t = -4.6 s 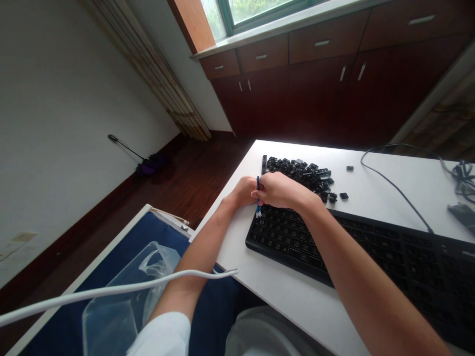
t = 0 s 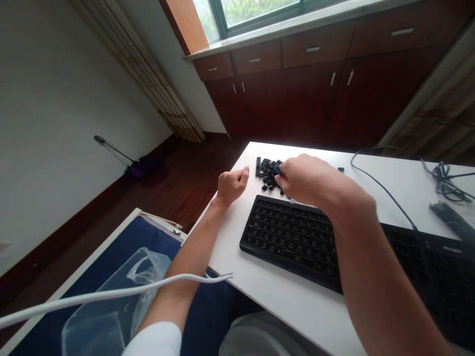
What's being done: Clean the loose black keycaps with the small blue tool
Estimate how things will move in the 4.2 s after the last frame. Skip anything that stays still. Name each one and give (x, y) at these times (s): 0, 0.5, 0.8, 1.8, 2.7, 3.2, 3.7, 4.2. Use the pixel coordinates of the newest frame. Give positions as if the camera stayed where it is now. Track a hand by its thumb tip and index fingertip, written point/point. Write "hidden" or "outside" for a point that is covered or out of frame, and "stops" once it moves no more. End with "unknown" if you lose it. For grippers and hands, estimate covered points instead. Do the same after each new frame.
small blue cleaning brush: (284, 182) (257, 186) (295, 197) (267, 187) (253, 188) (263, 193) (259, 202) (263, 189)
left hand: (248, 171)/(243, 187) (253, 175)/(245, 189) (254, 175)/(245, 190) (254, 178)/(247, 190) (252, 178)/(246, 188) (253, 177)/(248, 188) (257, 193)/(250, 198) (256, 192)/(249, 198)
right hand: (278, 180)/(288, 188) (258, 185)/(269, 193) (293, 196)/(299, 199) (261, 183)/(276, 192) (251, 185)/(261, 194) (259, 190)/(271, 198) (259, 199)/(270, 205) (263, 193)/(270, 198)

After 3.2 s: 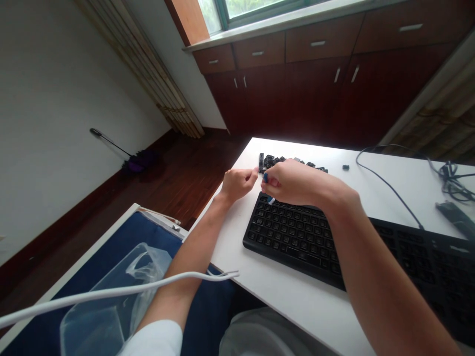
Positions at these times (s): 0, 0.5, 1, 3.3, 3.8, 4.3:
small blue cleaning brush: (268, 189) (265, 198) (268, 185) (250, 193) (263, 182) (265, 170)
left hand: (256, 173)/(250, 184) (260, 189)/(253, 194) (259, 188)/(251, 194) unknown
right hand: (264, 186)/(276, 194) (264, 196)/(275, 202) (268, 189)/(276, 194) (252, 189)/(257, 194) (268, 186)/(269, 189) (270, 175)/(273, 183)

